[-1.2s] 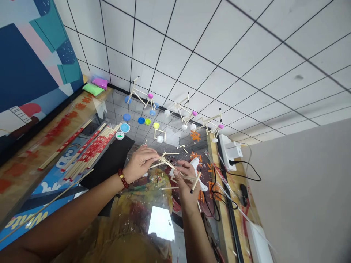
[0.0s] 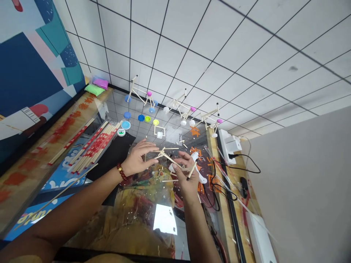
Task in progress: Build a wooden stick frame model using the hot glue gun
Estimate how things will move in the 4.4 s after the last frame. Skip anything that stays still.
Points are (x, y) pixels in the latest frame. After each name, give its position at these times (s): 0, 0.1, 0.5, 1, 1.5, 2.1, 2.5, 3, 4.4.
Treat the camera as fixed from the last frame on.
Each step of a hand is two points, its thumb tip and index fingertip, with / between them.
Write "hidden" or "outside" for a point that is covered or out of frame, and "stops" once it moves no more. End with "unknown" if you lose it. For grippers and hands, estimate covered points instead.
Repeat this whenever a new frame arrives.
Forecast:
left hand: (158, 161)/(160, 150) (158, 160)/(160, 152) (159, 161)/(162, 155) (159, 162)/(162, 156) (160, 163)/(163, 156) (159, 164)/(163, 156) (159, 164)/(162, 156) (159, 164)/(162, 157) (163, 164)/(164, 158)
right hand: (174, 164)/(174, 161) (175, 164)/(175, 162) (177, 163)/(177, 159) (183, 159)/(182, 150) (186, 158)/(181, 147) (189, 161)/(190, 148) (185, 161)/(182, 151) (183, 161)/(183, 149) (185, 158)/(179, 151)

